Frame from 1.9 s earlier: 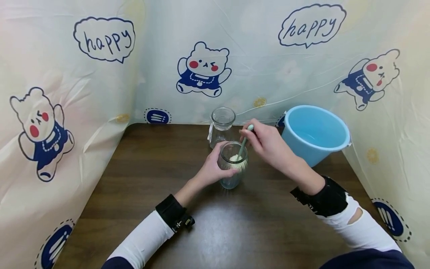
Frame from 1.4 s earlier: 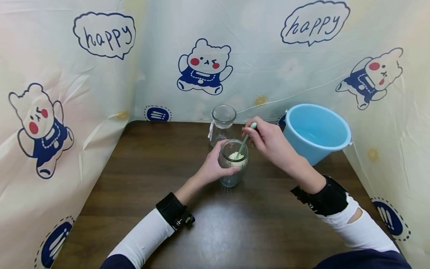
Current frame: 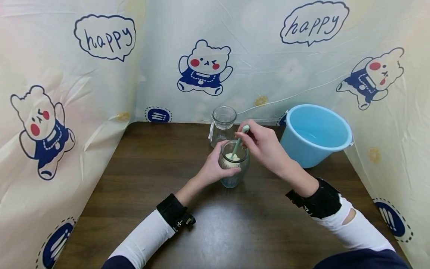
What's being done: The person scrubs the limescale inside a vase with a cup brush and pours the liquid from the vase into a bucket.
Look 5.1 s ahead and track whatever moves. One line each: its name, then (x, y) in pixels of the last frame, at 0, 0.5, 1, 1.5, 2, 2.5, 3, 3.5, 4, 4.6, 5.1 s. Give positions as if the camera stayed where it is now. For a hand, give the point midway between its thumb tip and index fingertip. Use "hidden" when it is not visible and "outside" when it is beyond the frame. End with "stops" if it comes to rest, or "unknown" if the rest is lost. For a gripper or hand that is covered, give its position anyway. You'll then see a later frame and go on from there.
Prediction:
green-handled sponge cup brush: (236, 149) (237, 145) (239, 144) (237, 153) (236, 153) (238, 150) (239, 149) (237, 154) (236, 157) (238, 156) (244, 152)
right hand: (232, 135) (236, 130) (238, 127) (235, 135) (233, 138) (234, 133) (235, 131) (230, 140) (228, 144) (231, 142) (238, 135)

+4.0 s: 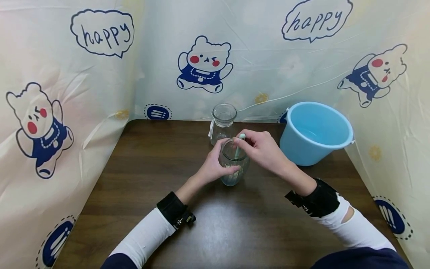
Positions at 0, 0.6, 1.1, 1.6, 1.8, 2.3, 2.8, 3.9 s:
green-handled sponge cup brush: (236, 155) (238, 155) (244, 151) (243, 150) (245, 146) (244, 147) (243, 148) (238, 145)
right hand: (228, 143) (231, 140) (238, 133) (236, 133) (237, 129) (238, 128) (237, 130) (234, 130)

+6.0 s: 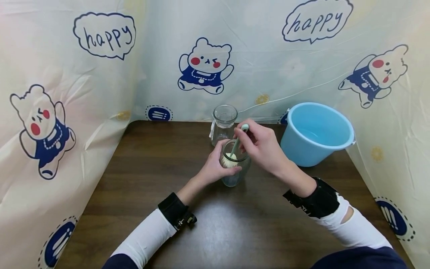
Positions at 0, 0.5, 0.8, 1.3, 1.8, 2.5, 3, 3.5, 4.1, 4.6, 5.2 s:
green-handled sponge cup brush: (234, 149) (234, 149) (236, 148) (234, 153) (237, 154) (240, 155) (244, 151) (245, 147) (239, 145) (237, 143) (237, 148)
right hand: (229, 134) (231, 134) (233, 131) (230, 137) (231, 140) (234, 140) (239, 134) (240, 130) (234, 131) stops

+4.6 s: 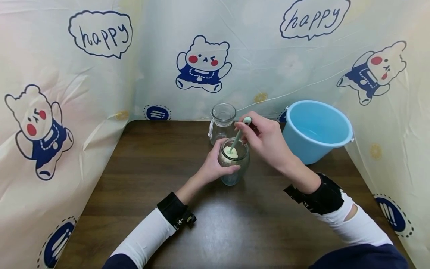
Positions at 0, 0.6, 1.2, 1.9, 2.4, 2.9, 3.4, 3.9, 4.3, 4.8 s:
green-handled sponge cup brush: (235, 142) (235, 147) (237, 151) (241, 153) (242, 150) (240, 151) (243, 144) (244, 142) (242, 147) (246, 144)
right hand: (231, 128) (230, 131) (232, 136) (234, 140) (237, 137) (235, 136) (239, 129) (239, 126) (238, 131) (244, 126)

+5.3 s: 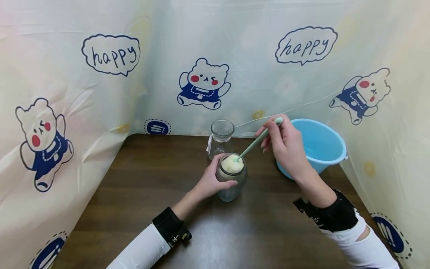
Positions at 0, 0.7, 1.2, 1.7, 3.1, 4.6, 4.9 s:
green-handled sponge cup brush: (249, 149) (300, 136) (290, 182) (292, 210) (299, 221) (312, 208) (312, 208)
left hand: (226, 169) (225, 168) (225, 169) (225, 168) (226, 170) (191, 169) (189, 170)
right hand: (260, 126) (311, 108) (272, 155) (267, 179) (269, 191) (227, 170) (226, 169)

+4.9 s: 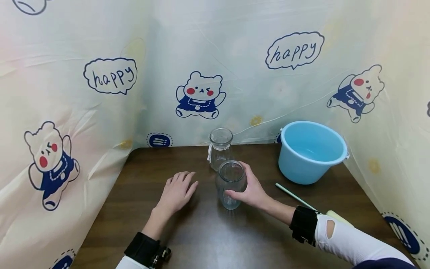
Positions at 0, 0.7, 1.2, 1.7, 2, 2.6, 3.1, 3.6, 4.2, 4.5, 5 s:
tall ribbed glass vase: (231, 185) (273, 178) (347, 176) (377, 155) (367, 136) (358, 126) (356, 124) (359, 126) (364, 148) (359, 161) (321, 170)
right hand: (224, 176) (269, 167) (349, 159) (377, 137) (360, 122) (326, 127) (318, 135) (324, 131) (353, 136) (348, 143) (318, 150)

